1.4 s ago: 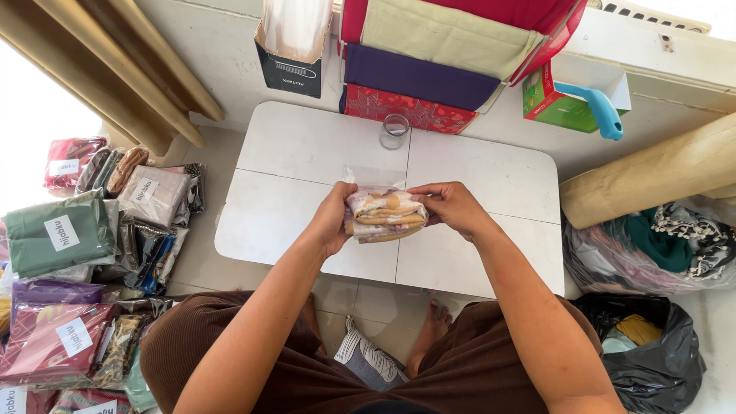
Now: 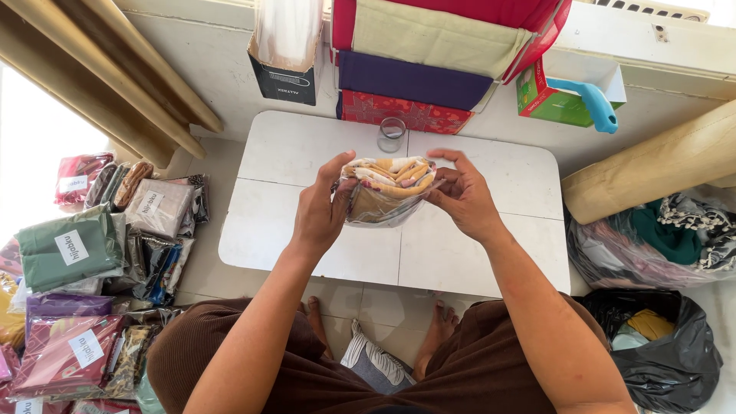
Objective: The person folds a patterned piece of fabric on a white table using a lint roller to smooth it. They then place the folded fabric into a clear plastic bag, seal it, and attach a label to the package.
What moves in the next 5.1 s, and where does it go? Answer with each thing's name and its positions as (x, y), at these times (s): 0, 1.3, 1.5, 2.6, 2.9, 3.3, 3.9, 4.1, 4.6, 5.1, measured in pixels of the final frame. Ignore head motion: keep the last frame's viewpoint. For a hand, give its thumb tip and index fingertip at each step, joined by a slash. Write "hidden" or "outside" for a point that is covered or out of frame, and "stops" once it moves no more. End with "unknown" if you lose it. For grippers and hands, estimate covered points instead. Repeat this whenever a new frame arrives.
folded yellow patterned fabric: (386, 187) (383, 209) (370, 222) (336, 231) stops
clear plastic bag: (385, 198) (387, 183) (377, 197) (356, 229) stops
white hijabku label: hidden hidden hidden hidden hidden (398, 141) (420, 198) (444, 207) (408, 220) (405, 214)
left hand: (350, 181)/(349, 155) (373, 203)/(375, 194) (365, 209)/(370, 206) (392, 234)/(379, 196) (391, 230)/(377, 193) (394, 222)/(381, 190) (405, 201)/(400, 189) (367, 195)/(350, 178) (330, 227)/(303, 204) (328, 226)/(300, 198)
right hand: (420, 193)/(425, 158) (398, 199)/(400, 192) (398, 213)/(398, 226) (393, 135)/(391, 135) (391, 136)/(389, 134) (409, 142)/(412, 145) (422, 206)/(421, 199) (447, 211)/(446, 204) (415, 208)/(406, 216) (403, 217)/(401, 209)

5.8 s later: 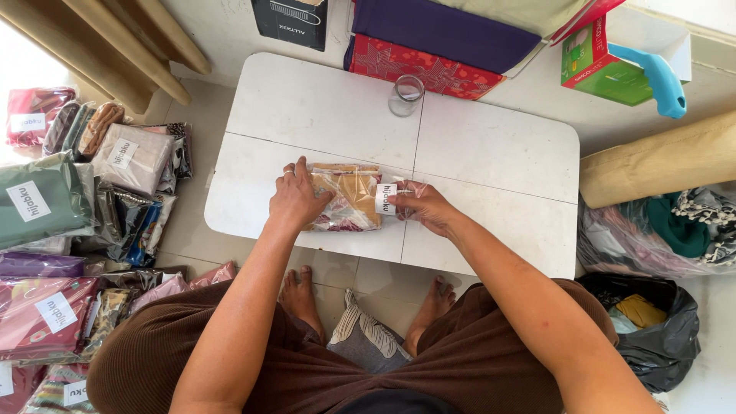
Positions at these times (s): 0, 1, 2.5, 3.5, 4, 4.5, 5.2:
folded yellow patterned fabric: (342, 198) (345, 200) (352, 207) (359, 203) (352, 213) (356, 205) (391, 186)
clear plastic bag: (357, 198) (355, 199) (356, 206) (371, 198) (358, 195) (361, 186) (394, 169)
white hijabku label: (386, 199) (369, 197) (365, 204) (368, 200) (360, 202) (365, 197) hidden
left hand: (331, 195)/(301, 162) (331, 198)/(300, 164) (329, 202)/(312, 188) (332, 205)/(326, 176) (342, 178)/(315, 171) (347, 159)/(344, 159) (364, 168)/(357, 160)
right hand: (389, 200)/(391, 190) (379, 202)/(377, 190) (374, 206)/(377, 201) (429, 203)/(419, 179) (403, 190)/(405, 188) (396, 171)/(397, 168) (432, 184)/(434, 173)

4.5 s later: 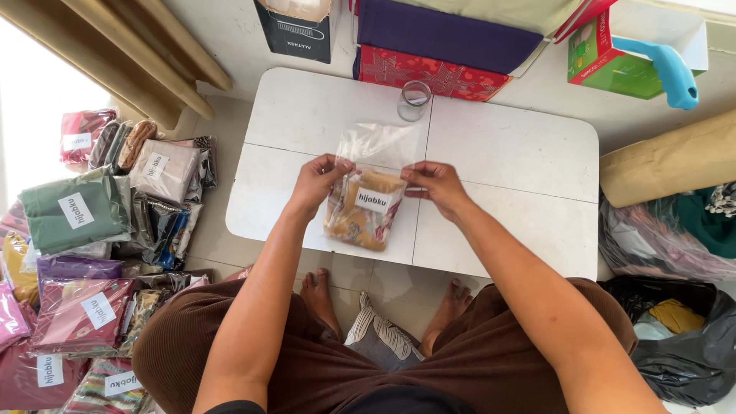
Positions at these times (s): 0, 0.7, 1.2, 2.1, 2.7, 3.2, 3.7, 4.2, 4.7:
folded yellow patterned fabric: (365, 208) (395, 188) (396, 195) (395, 187) (394, 207) (394, 207) (394, 207) (397, 208) (407, 194)
clear plastic bag: (369, 190) (398, 171) (397, 175) (395, 187) (394, 207) (394, 207) (394, 207) (397, 208) (407, 194)
white hijabku label: (373, 200) hidden hidden (400, 198) (402, 194) (402, 194) (402, 194) (408, 196) (415, 184)
left hand: (354, 164)/(351, 164) (368, 171)/(361, 164) (361, 181)/(351, 159) (378, 203)/(368, 177) (400, 209)/(402, 173) (395, 213)/(395, 176) (394, 215)/(395, 179) (380, 203)/(372, 189) (385, 181)/(383, 175)
right hand: (403, 173)/(404, 170) (436, 185)/(438, 174) (433, 184)/(446, 153) (413, 197)/(418, 178) (405, 201)/(418, 173) (399, 205)/(409, 175) (397, 208)/(408, 179) (411, 202)/(424, 182) (426, 183)/(433, 177)

